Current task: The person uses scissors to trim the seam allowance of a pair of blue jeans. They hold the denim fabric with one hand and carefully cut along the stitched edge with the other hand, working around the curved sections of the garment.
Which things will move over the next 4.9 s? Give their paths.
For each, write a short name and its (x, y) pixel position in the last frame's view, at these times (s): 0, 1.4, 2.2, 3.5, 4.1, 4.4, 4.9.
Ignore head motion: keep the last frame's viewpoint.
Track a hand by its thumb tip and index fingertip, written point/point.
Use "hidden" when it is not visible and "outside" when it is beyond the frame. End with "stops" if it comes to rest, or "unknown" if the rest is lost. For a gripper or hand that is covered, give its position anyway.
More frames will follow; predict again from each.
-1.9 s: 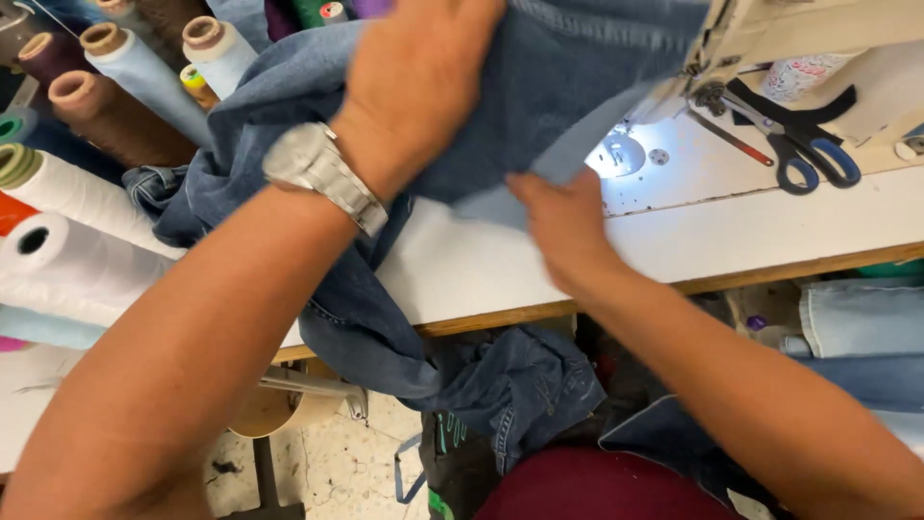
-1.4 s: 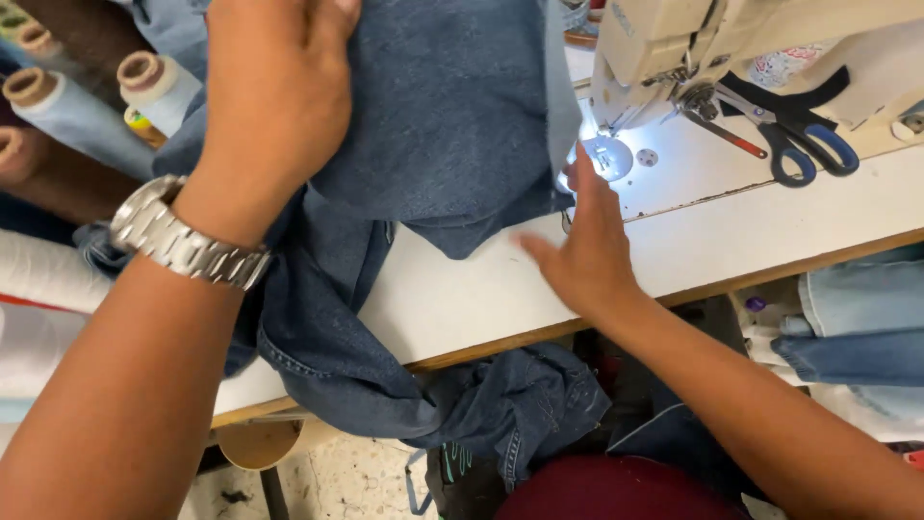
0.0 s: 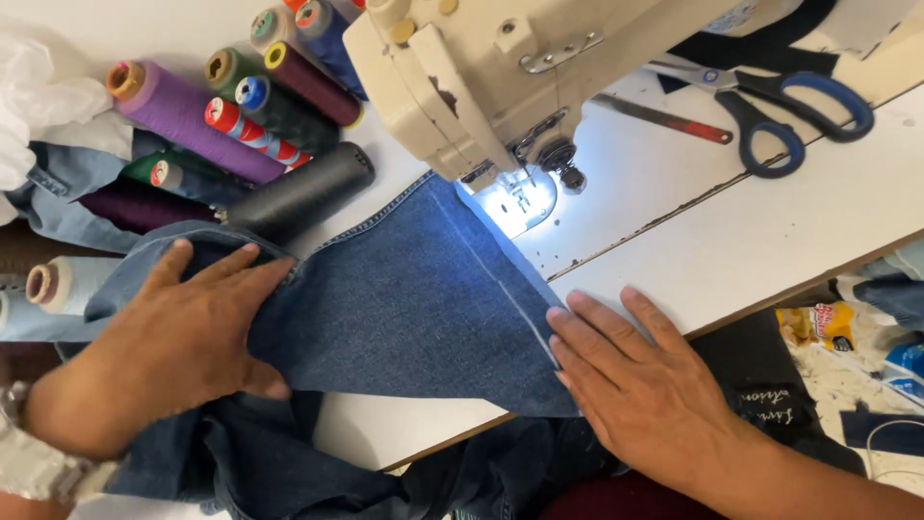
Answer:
blue denim jeans: (318, 332) (317, 366) (271, 336) (283, 364) (300, 368) (311, 361) (315, 362)
black and blue scissors: (751, 94) (751, 94) (751, 94) (743, 97) (838, 234) (708, 517) (703, 489)
left hand: (278, 376)/(286, 265) (312, 267)/(311, 256) (494, 245)/(467, 185) (544, 397)/(554, 369) (537, 403)/(546, 388) (533, 396)/(544, 384) (529, 399)/(541, 387)
right hand: (562, 372)/(545, 339) (525, 230)/(515, 221) (523, 392)/(518, 319) (789, 126)/(775, 87) (853, 318)/(915, 264) outside/(718, 495) outside/(713, 478)

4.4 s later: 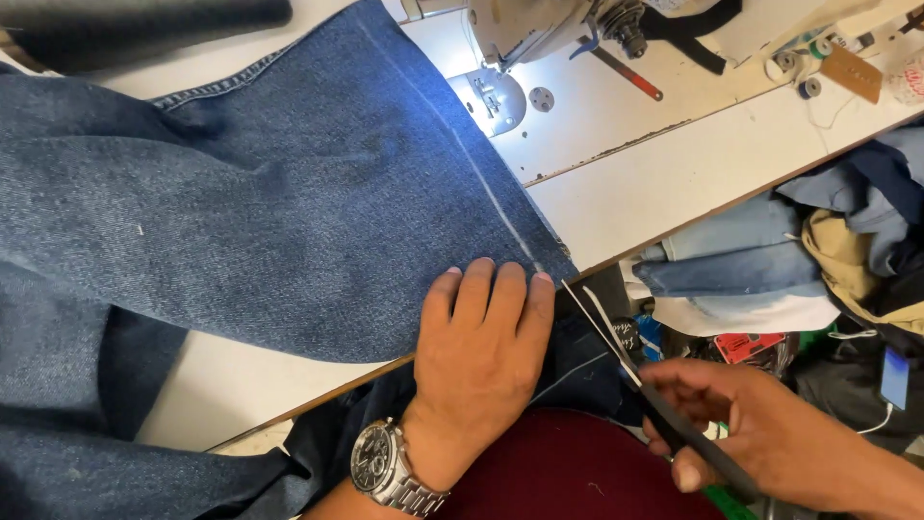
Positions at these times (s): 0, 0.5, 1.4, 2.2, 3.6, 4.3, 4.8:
blue denim jeans: (202, 238) (213, 239) (199, 247) (211, 249) stops
black and blue scissors: (650, 397) (637, 378) (616, 359) (675, 401) (633, 375) (638, 378) (640, 391)
left hand: (529, 291)/(544, 277) (533, 290)/(545, 278) (534, 294)/(544, 279) (533, 297)/(543, 281) (541, 302)/(546, 289) (545, 306)/(552, 298) (531, 311)/(543, 299)
right hand: (657, 464)/(625, 392) (633, 453)/(619, 380) (605, 422)/(603, 375) (674, 460)/(658, 417) (611, 432)/(625, 391) (623, 441)/(636, 395) (629, 445)/(645, 413)

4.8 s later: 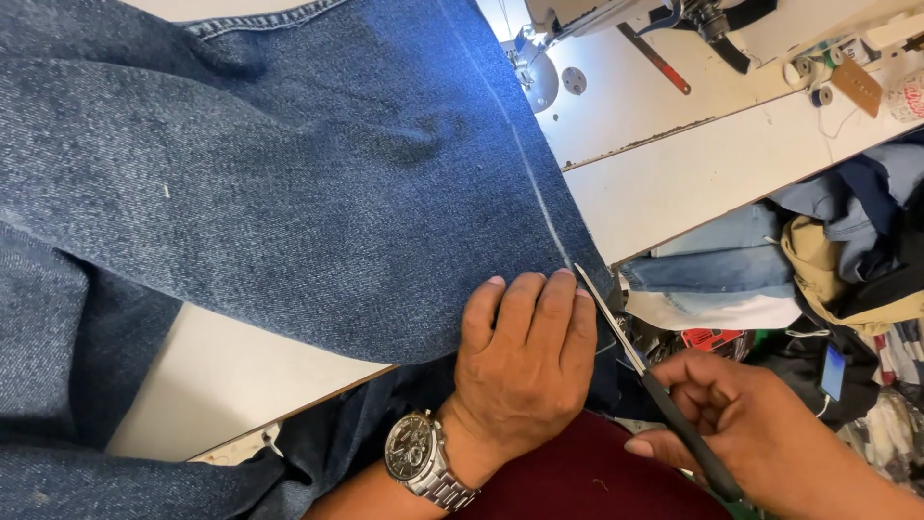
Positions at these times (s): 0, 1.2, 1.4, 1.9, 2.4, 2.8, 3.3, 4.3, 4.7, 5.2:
black and blue scissors: (654, 387) (643, 355) (645, 354) (638, 347) (637, 334) (633, 328) (635, 322) (614, 300) (609, 295) (604, 284)
left hand: (576, 306)/(584, 294) (587, 312)/(589, 315) (588, 315)/(589, 318) (581, 308)/(581, 299) (584, 314)/(587, 309) (588, 313)/(589, 313) (592, 318)/(590, 313) (556, 305)/(557, 247) stops
right hand: (634, 438)/(650, 407) (622, 411)/(647, 389) (629, 408)/(642, 388) (622, 402)/(617, 376) (620, 392)/(627, 363) (615, 389)/(625, 360) (617, 378)/(625, 353) (591, 362)/(606, 335) (587, 355)/(604, 329) (585, 342)/(603, 319)

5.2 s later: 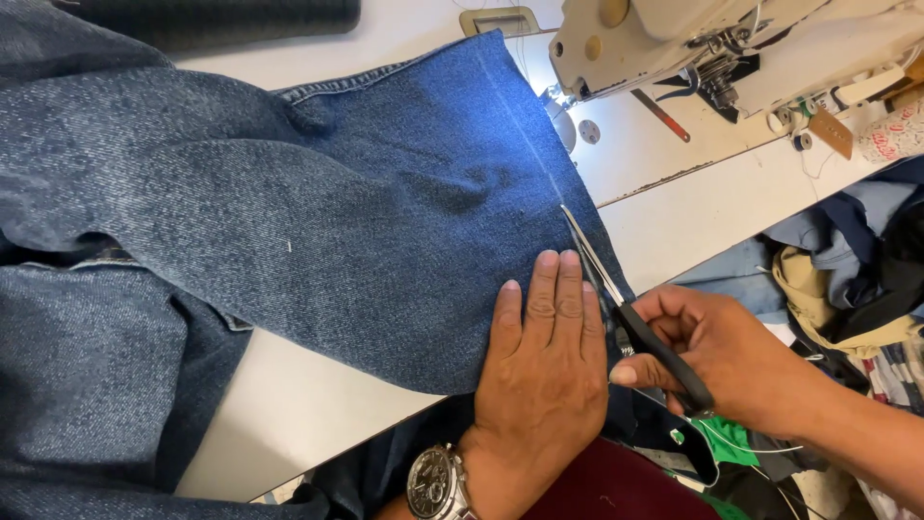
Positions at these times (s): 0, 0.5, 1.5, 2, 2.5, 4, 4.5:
blue denim jeans: (282, 260) (276, 256) (274, 255) (274, 254) (277, 260) (183, 332) (245, 372)
black and blue scissors: (630, 315) (627, 303) (625, 282) (625, 274) (625, 268) (638, 288) (663, 326)
left hand: (596, 337)/(593, 282) (599, 340)/(592, 283) (596, 341)/(592, 283) (598, 340)/(593, 284) (599, 340)/(596, 285) (552, 317)/(485, 224) (622, 347)/(574, 275)
right hand: (617, 370)/(629, 348) (611, 360)/(625, 336) (609, 338)/(619, 312) (609, 329)/(625, 305) (606, 320)/(635, 302) (635, 346)/(630, 314) (674, 391)/(658, 349)

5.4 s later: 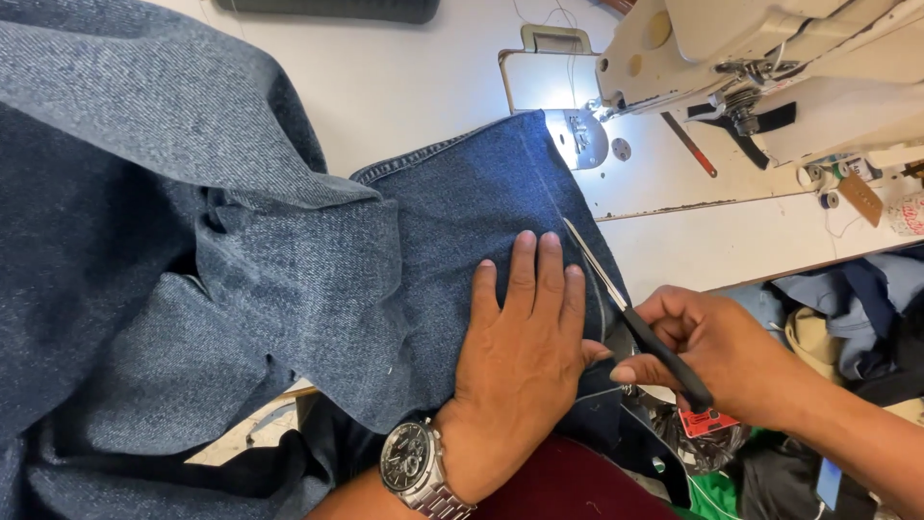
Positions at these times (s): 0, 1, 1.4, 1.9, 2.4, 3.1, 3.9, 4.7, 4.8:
black and blue scissors: (632, 318) (622, 302) (615, 289) (610, 280) (607, 271) (605, 263) (593, 236) (653, 271) (704, 248)
right hand: (615, 374)/(631, 351) (605, 350)/(626, 333) (597, 338)/(613, 319) (593, 327)/(610, 310) (588, 320)/(604, 302) (587, 305)/(613, 288) (576, 277)/(601, 260) (642, 321)/(647, 287) (682, 307)/(693, 270)

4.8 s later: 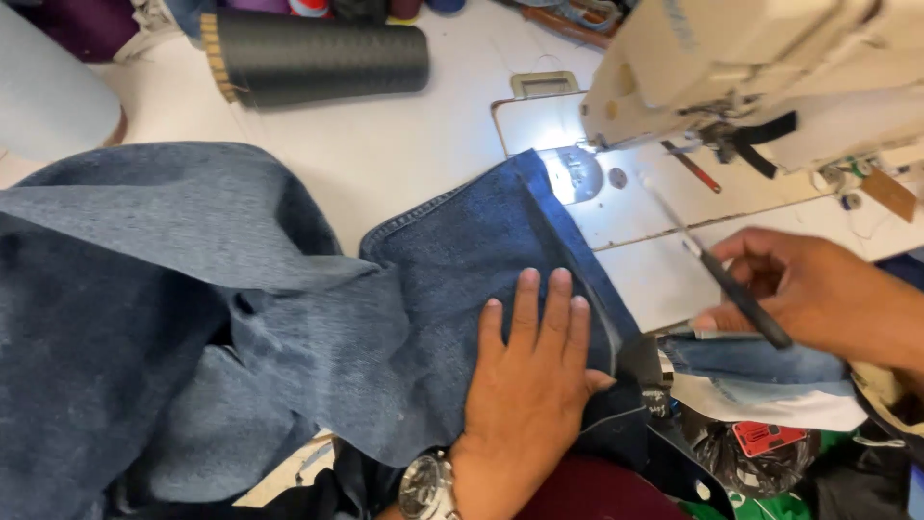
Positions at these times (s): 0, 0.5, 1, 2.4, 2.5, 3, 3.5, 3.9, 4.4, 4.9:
blue denim jeans: (296, 318) (297, 399) (236, 277) (275, 324) (281, 327) (366, 351) (519, 385) (560, 331) (366, 332) (440, 303)
black and blue scissors: (710, 263) (715, 223) (736, 212) stops
left hand: (608, 378)/(581, 300) (560, 370)/(547, 307) (437, 232)/(433, 257) (522, 415)/(475, 348) (494, 349)/(494, 330) (530, 232)/(519, 209) (548, 286)/(526, 229) outside (499, 196)/(526, 96) (650, 354)/(633, 317)
right hand: (690, 325)/(700, 286) (731, 239)/(721, 223) (537, 200)/(522, 185) (609, 325)/(593, 280) (598, 318)/(578, 276) (588, 301)/(577, 251) (856, 347)/(834, 288) (791, 322)/(817, 293) (622, 311)/(613, 277) (730, 259)/(731, 238)

